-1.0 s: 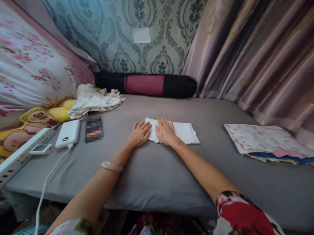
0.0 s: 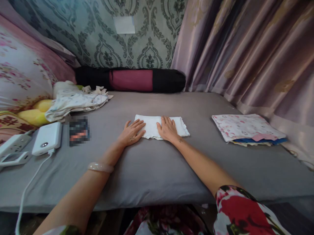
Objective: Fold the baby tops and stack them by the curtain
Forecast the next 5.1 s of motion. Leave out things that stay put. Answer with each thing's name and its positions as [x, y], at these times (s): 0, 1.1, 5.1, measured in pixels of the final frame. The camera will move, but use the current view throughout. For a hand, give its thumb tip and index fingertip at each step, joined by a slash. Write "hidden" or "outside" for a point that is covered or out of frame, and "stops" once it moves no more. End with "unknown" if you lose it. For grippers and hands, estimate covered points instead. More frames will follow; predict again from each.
folded plain white baby top: [161, 127] [161, 127] [248, 125]
left hand: [144, 131]/[146, 124] [146, 133]/[146, 124] [243, 129]/[232, 123]
right hand: [158, 123]/[161, 117] [170, 125]/[173, 119] [273, 123]/[270, 122]

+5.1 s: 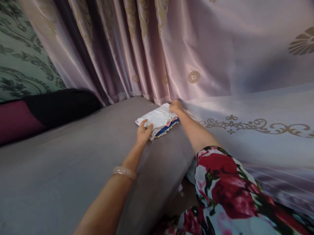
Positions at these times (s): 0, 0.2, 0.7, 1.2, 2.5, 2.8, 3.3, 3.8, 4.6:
left hand: [154, 124]/[149, 121] [154, 127]/[151, 125] [130, 138]/[130, 133] [85, 154]/[85, 151] [85, 154]/[84, 150] [85, 153]/[86, 150] [75, 155]/[75, 147] [43, 162]/[48, 157] unknown
right hand: [171, 106]/[171, 106] [168, 108]/[169, 108] [162, 108]/[162, 108] [156, 110]/[158, 110] [139, 126]/[138, 121] [138, 127]/[136, 122] [90, 151]/[91, 146] [76, 159]/[78, 151] [75, 160]/[77, 151]

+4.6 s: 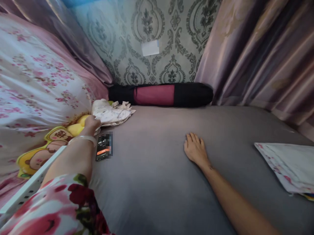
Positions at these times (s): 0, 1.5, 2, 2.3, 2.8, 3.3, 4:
white baby top with blue trim and ties: [111, 115] [175, 121] [209, 123] [199, 121] [209, 139] [205, 142] [203, 141]
left hand: [99, 122]/[96, 119] [182, 96]/[178, 97] [217, 98]/[209, 99] [193, 97]/[187, 98] [179, 111]/[173, 113] [189, 129]/[188, 123] [187, 118]/[183, 116]

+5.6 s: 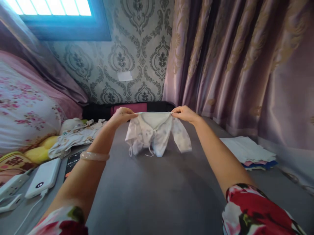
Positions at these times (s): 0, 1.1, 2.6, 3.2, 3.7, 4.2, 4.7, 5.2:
white baby top with blue trim and ties: [154, 132] [153, 132] [155, 159] [156, 162] [154, 156] [153, 148] [155, 146] [153, 145]
left hand: [141, 116]/[138, 118] [141, 119]/[139, 120] [144, 137]/[141, 140] [146, 140]/[146, 141] [145, 135]/[144, 136] [144, 130]/[144, 131] [148, 133]/[147, 132] [160, 151]/[156, 149]
right hand: [169, 116]/[170, 117] [169, 118]/[170, 118] [165, 137]/[166, 139] [163, 140]/[163, 140] [162, 135]/[162, 136] [160, 130]/[159, 131] [164, 128]/[164, 130] [178, 145]/[176, 141]

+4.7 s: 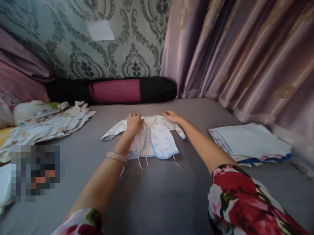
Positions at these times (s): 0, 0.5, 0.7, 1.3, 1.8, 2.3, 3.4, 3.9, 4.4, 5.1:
left hand: [143, 120]/[140, 118] [158, 143]/[152, 140] [157, 145]/[151, 142] [155, 145]/[152, 141] [153, 145]/[153, 140] [142, 129]/[142, 129] [101, 130]/[105, 126] [98, 129]/[101, 126] [103, 123]/[104, 122] [116, 138]/[112, 137]
right hand: [163, 114]/[163, 115] [179, 134]/[177, 129] [184, 130]/[178, 127] [188, 124]/[189, 121] [190, 121]/[188, 120] [168, 123]/[169, 120] [148, 125]/[145, 122] [146, 125]/[143, 124] [130, 126]/[134, 120] [160, 128]/[157, 121]

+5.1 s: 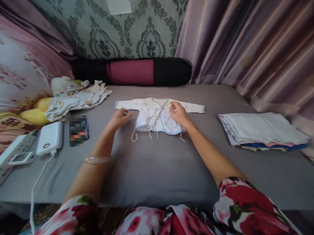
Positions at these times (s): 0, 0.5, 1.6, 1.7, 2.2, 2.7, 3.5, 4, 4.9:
right hand: [171, 108]/[169, 102] [182, 132]/[185, 120] [176, 124]/[171, 122] [167, 121]/[163, 121] [160, 105]/[158, 104] [160, 105]/[157, 104] [163, 127]/[164, 122] [169, 115]/[167, 114] [181, 133]/[178, 123]

